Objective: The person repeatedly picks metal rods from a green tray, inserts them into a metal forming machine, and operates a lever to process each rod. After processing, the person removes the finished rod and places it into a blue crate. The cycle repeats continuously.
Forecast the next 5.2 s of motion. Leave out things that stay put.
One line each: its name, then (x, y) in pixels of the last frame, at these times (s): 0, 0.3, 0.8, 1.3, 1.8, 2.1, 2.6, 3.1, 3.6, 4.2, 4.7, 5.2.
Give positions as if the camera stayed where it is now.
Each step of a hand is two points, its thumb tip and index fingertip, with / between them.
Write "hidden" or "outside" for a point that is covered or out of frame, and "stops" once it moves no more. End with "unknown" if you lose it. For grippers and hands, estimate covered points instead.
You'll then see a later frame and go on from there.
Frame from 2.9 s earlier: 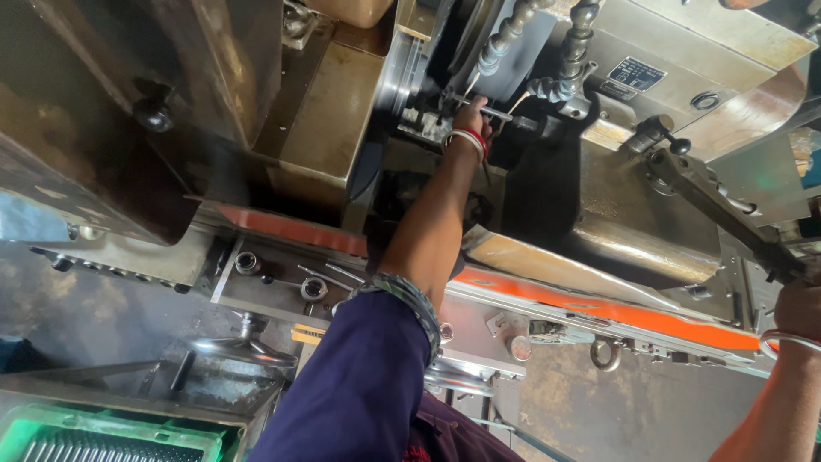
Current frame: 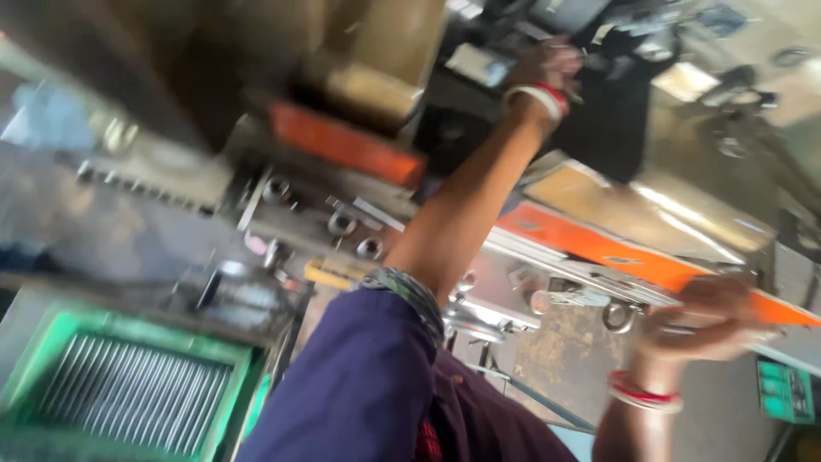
steel rod: (564, 71) (533, 61) (181, 298) (184, 338) (133, 394) hidden hidden hidden hidden hidden hidden hidden
steel rod: hidden hidden hidden hidden hidden hidden hidden outside (135, 425) (154, 413) (152, 427) (149, 442)
small metal rod clamp: hidden (487, 51) (148, 273) (147, 320) (157, 358) (163, 379) (113, 441) outside (116, 415) (118, 419) hidden hidden
left hand: (559, 31)/(571, 22) (532, 78)/(517, 54) (157, 248)/(165, 263) (117, 302)/(138, 310) (50, 372)/(87, 378) (44, 457)/outside (148, 454)/(157, 448) outside (92, 403)/(112, 402) (126, 397)/(137, 398) (146, 394)/(171, 403) (43, 383)/(74, 375)
right hand: (643, 285)/(653, 284) (358, 271)/(349, 255) (271, 265)/(280, 257) (162, 305)/(180, 326) (146, 405)/(138, 398) (167, 389)/(161, 382) (194, 384)/(196, 381) outside (148, 443)/(162, 433) (193, 427)/(200, 416) (183, 434)/(192, 421) (182, 399)/(231, 402)

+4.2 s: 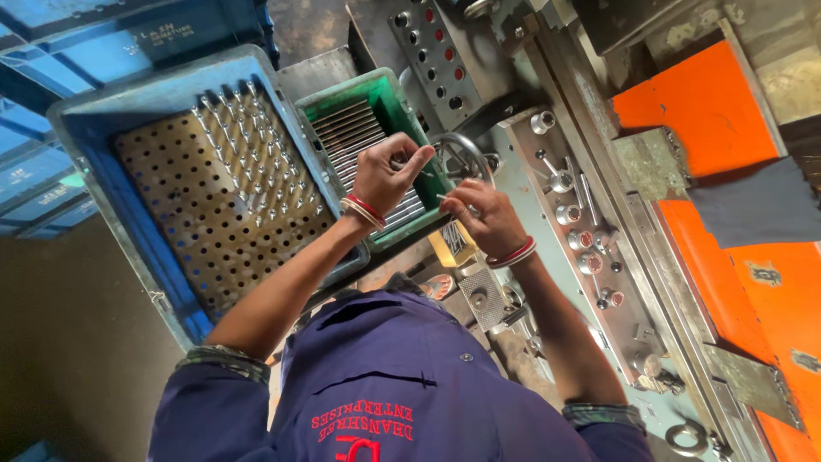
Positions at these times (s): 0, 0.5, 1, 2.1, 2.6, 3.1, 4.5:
steel rod: (425, 176) (410, 184) (398, 193) (728, 91) (787, 184) hidden hidden
left hand: (426, 150)/(414, 159) (427, 161)/(420, 184) (408, 95)/(413, 109) outside/(818, 34) outside (798, 186)/(792, 184) (802, 185)/(799, 179)
right hand: (444, 205)/(444, 205) (434, 204)/(442, 202) (472, 177)/(479, 211) outside outside outside outside

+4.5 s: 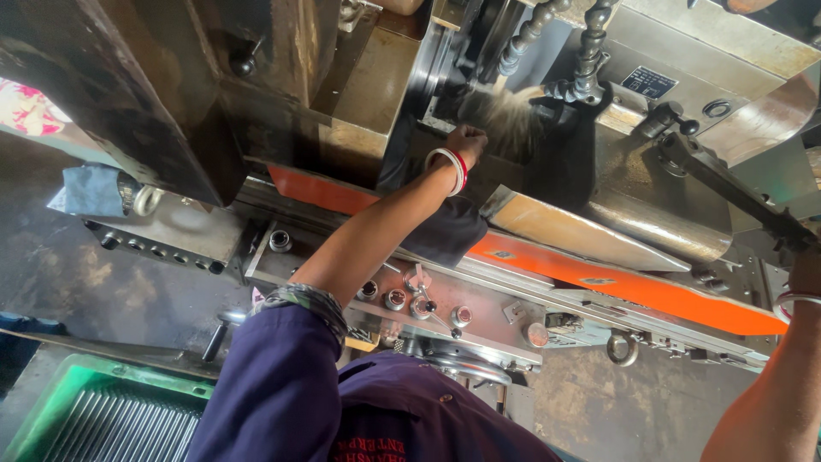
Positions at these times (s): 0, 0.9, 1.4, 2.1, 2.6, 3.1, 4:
steel rod: hidden (499, 164) (506, 154) (503, 156) (517, 153) (514, 136) (508, 107)
long dark machine lever: (735, 193) (732, 198) (732, 198) (731, 211) (729, 213) (739, 205) (737, 198)
left hand: (493, 130)/(489, 126) (507, 92)/(510, 108) (502, 79)/(507, 92) (493, 74)/(506, 91) (486, 84)/(487, 86) (481, 91)/(486, 99) (467, 80)/(482, 77)
right hand: (802, 228)/(803, 236) (791, 238)/(801, 246) (813, 239)/(812, 238) (806, 266)/(816, 278) (789, 270)/(783, 280) (801, 255)/(800, 266) outside/(815, 252)

